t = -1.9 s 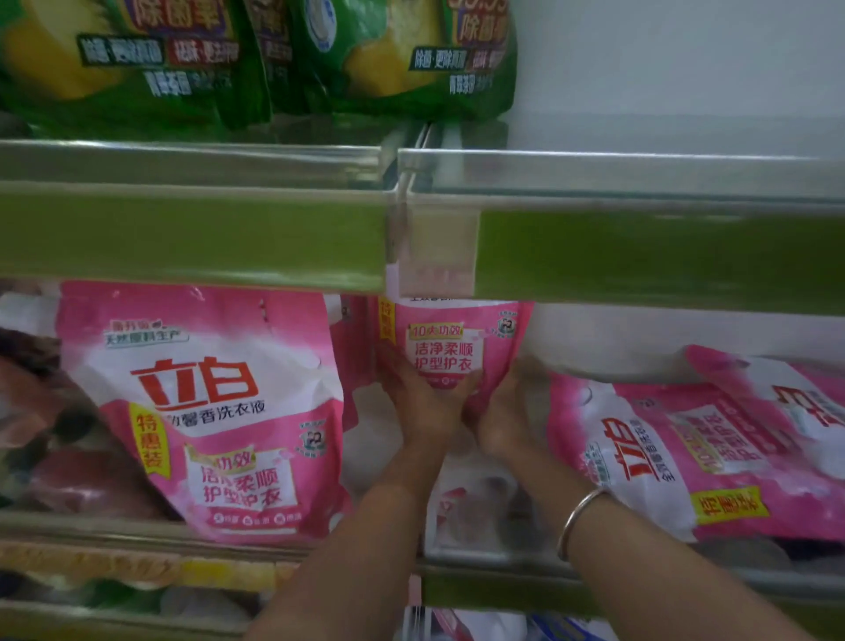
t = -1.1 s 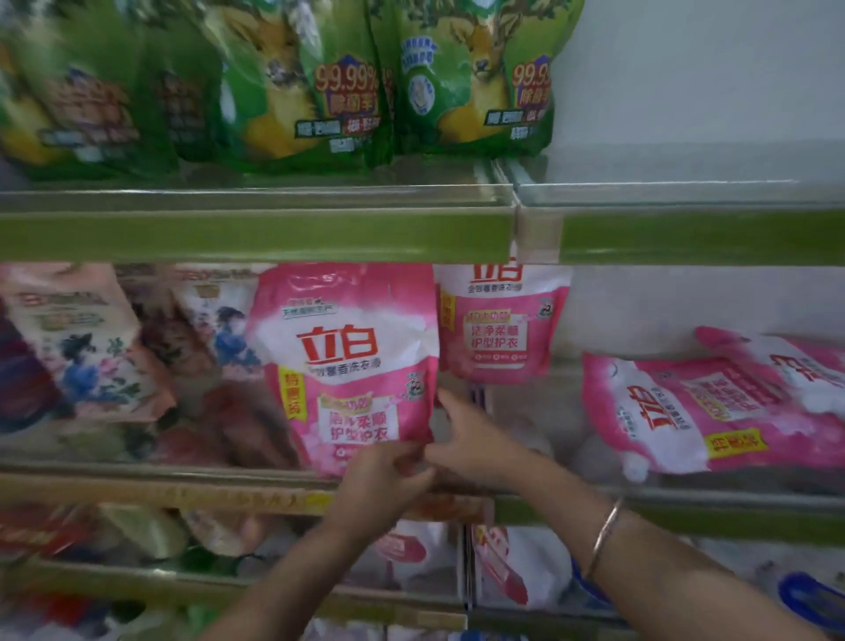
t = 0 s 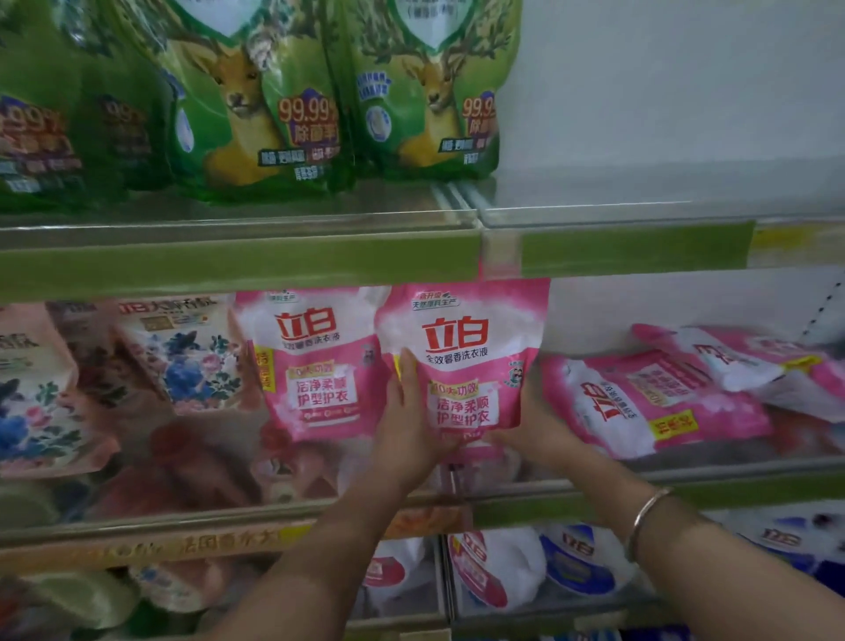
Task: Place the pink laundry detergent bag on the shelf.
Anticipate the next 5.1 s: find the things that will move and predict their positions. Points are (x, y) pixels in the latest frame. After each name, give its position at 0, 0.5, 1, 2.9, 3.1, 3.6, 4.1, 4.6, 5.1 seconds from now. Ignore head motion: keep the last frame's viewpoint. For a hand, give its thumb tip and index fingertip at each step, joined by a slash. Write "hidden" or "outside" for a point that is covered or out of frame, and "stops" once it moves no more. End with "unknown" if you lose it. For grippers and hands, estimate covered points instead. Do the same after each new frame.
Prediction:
pink detergent bag: (462, 363) (461, 353) (463, 351) (472, 335) stops
pink detergent bag: (650, 400) (650, 400) (650, 400) (628, 342) (632, 335) (628, 329) (620, 326) (609, 316) (589, 305)
left hand: (474, 436)/(398, 343) (466, 399)/(410, 317) (492, 412)/(416, 336) (591, 265)/(590, 275) (598, 285)/(573, 294) (567, 291)/(570, 328) (610, 428)/(527, 373) (596, 402)/(525, 357) (561, 383)/(510, 342)
right hand: (482, 433)/(496, 383) (481, 394)/(485, 351) (485, 409)/(502, 357) (655, 299)/(640, 315) (674, 295)/(631, 328) (677, 311)/(648, 326) (593, 415)/(647, 348) (583, 398)/(643, 342) (566, 374)/(623, 325)

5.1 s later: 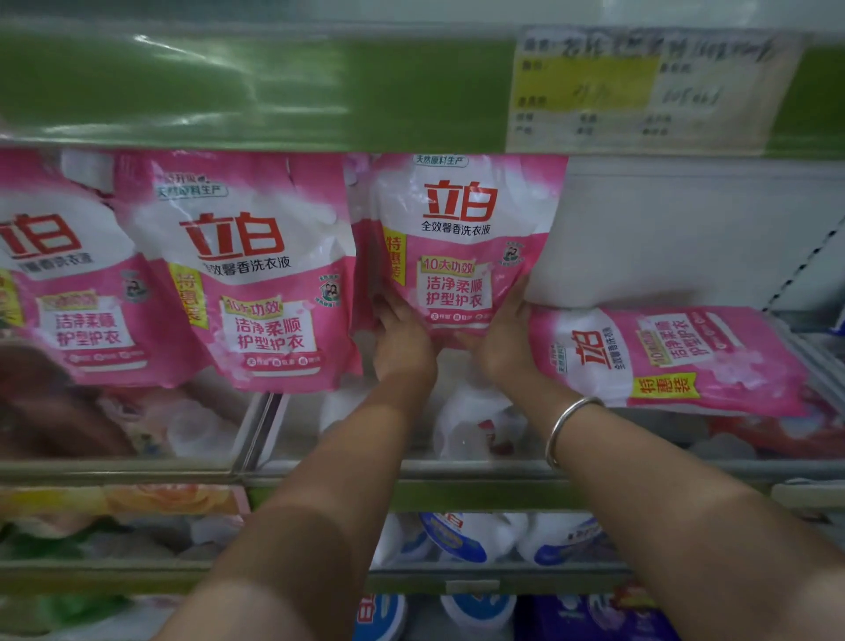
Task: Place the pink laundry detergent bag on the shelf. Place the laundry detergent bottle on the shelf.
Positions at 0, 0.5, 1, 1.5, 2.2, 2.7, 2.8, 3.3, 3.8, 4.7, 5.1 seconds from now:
pink detergent bag: (667, 357) (667, 357) (698, 377) (739, 416) (499, 303) (466, 290) (456, 286) (453, 271) (458, 254) (454, 270) (454, 270)
left hand: (438, 337)/(377, 283) (457, 349)/(384, 297) (578, 375)/(565, 391) (615, 315)/(610, 300) (425, 162)/(401, 163) (453, 385)/(355, 333) (440, 376)/(343, 329) (447, 392)/(366, 340) (431, 370)/(367, 316) (366, 513)/(333, 453) outside
right hand: (443, 328)/(526, 269) (446, 310)/(513, 267) (599, 390)/(609, 361) (650, 378)/(630, 381) (491, 388)/(565, 310) (426, 399)/(527, 305) (435, 388)/(530, 305) (437, 392)/(524, 335) (435, 377)/(511, 328) (477, 500)/(491, 449) outside

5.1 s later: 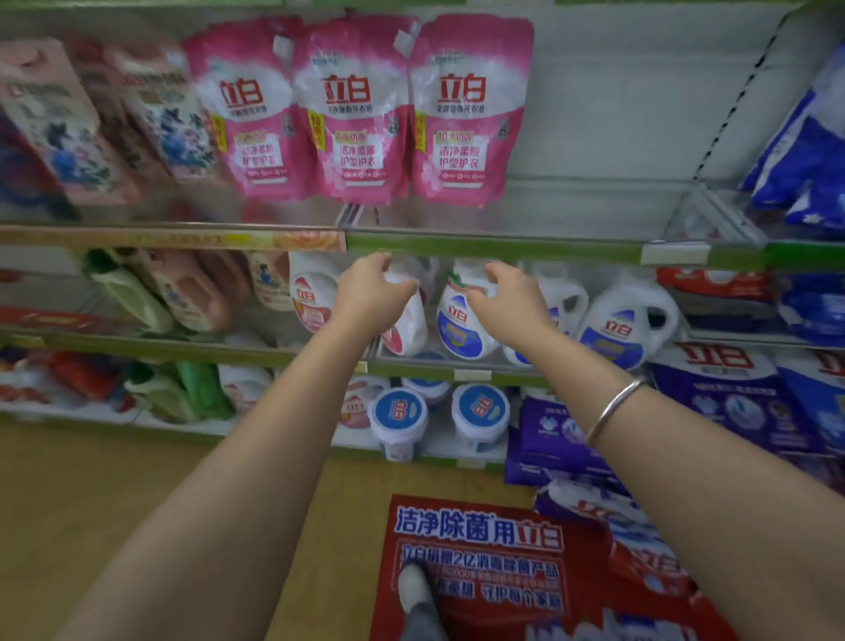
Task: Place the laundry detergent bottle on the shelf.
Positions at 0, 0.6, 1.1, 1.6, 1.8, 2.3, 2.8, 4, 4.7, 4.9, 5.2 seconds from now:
white detergent bottle with pink label: (314, 293) (314, 293) (314, 293) (314, 293) (314, 293) (314, 293) (314, 293) (309, 291) (321, 283) (328, 277) (333, 273)
left hand: (412, 275)/(386, 247) (348, 410)/(326, 358) (207, 594)/(196, 490) outside/(121, 621) outside/(148, 619) (123, 613)/(120, 519) (77, 438)/(77, 402) (314, 317)/(303, 294) (333, 309)/(298, 279) (338, 305)/(305, 275) (344, 299)/(312, 270)
right hand: (473, 288)/(482, 270) (437, 416)/(460, 388) (301, 614)/(367, 508) outside outside (233, 633)/(292, 537) (159, 434)/(200, 399) (304, 324)/(345, 300) (326, 314)/(354, 291) (334, 311)/(364, 288) (339, 306)/(365, 287)

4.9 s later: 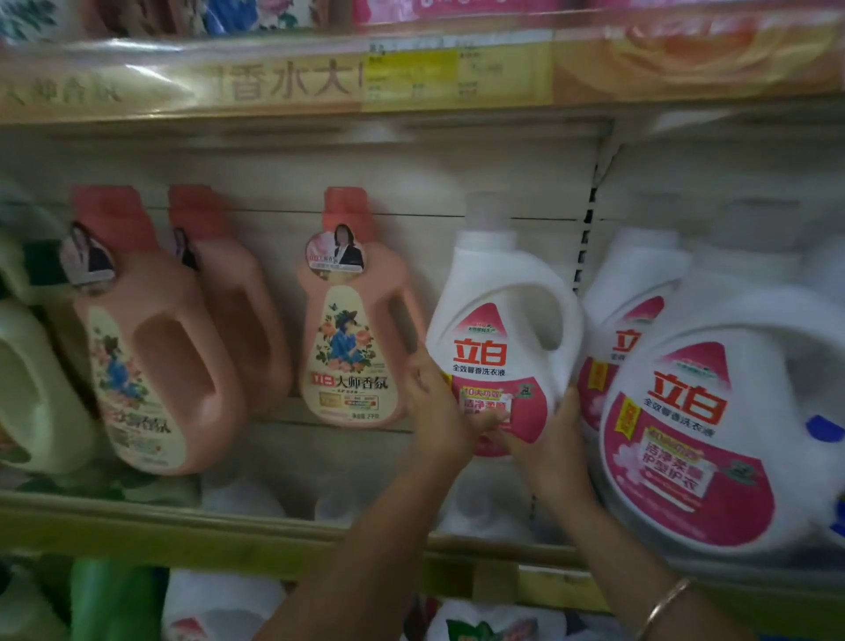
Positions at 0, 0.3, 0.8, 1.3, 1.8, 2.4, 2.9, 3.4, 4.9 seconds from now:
white detergent bottle with pink label: (499, 337) (500, 331) (548, 300) stops
white detergent bottle with pink label: (720, 397) (720, 397) (720, 397) (729, 405) (649, 404) (498, 374) (500, 373) (500, 365) (484, 399)
left hand: (507, 410)/(427, 341) (511, 398)/(433, 338) (618, 440)/(528, 359) (750, 398)/(685, 353) (684, 398)/(580, 343) (529, 370)/(447, 336) (506, 394)/(437, 340) (545, 337)/(450, 280) unknown
right hand: (484, 428)/(552, 375) (492, 417)/(547, 376) (569, 474)/(577, 445) (711, 508)/(804, 445) (628, 493)/(681, 443) (493, 453)/(545, 392) (498, 458)/(542, 397) (516, 469)/(565, 399) unknown

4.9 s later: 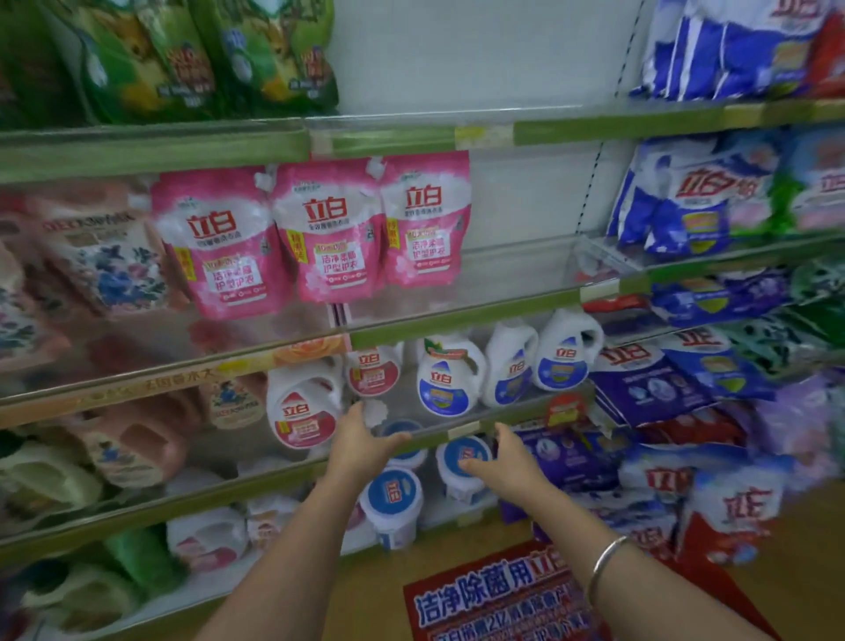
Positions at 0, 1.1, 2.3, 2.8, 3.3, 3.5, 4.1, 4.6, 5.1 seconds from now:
white detergent bottle with blue label: (511, 365) (511, 365) (510, 363) (507, 352) (509, 331) stops
white detergent bottle with blue label: (566, 350) (566, 350) (566, 350) (566, 350) (566, 350) (566, 350) (567, 346) (565, 344) (520, 347)
left hand: (412, 433)/(375, 402) (457, 382)/(438, 366) (518, 391)/(483, 376) (504, 374)/(481, 365) (504, 352)/(487, 349) (498, 349)/(482, 345) (562, 366)/(546, 348) (557, 371)/(541, 354) (515, 371)/(505, 357)
right hand: (460, 456)/(491, 418) (460, 405)/(473, 390) (506, 397)/(519, 377) (501, 384)/(518, 366) (499, 369)/(519, 350) (494, 366)/(517, 346) (543, 388)/(546, 389) (555, 379)/(578, 361) (516, 375)/(532, 363)

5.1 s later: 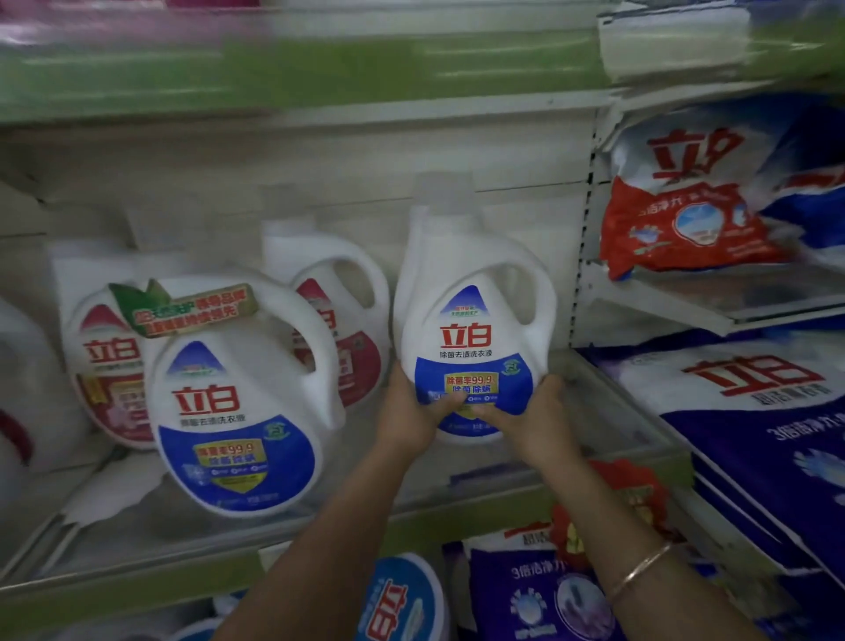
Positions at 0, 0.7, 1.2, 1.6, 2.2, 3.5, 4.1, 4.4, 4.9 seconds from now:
white detergent bottle with pink label: (327, 304) (327, 304) (327, 304) (327, 304) (278, 307) (140, 392) (81, 387) (76, 372) (73, 379)
white bottle with blue label and leaf tag: (235, 390) (235, 390) (240, 384) (333, 375) (362, 373) stops
left hand: (466, 393)/(444, 360) (319, 468)/(306, 506) (253, 433)/(199, 407) (339, 443)/(286, 408) (302, 307)/(286, 301) (165, 344)/(134, 317) (132, 438)/(67, 428) (118, 438)/(64, 439) (157, 480)/(135, 497)
right hand: (471, 406)/(518, 380) (284, 450)/(339, 392) (273, 457)/(327, 401) (370, 449)/(414, 398) (387, 449)/(425, 390) (147, 492)/(232, 430) (123, 483)/(201, 420) (116, 465)/(191, 406) (146, 479)/(202, 429)

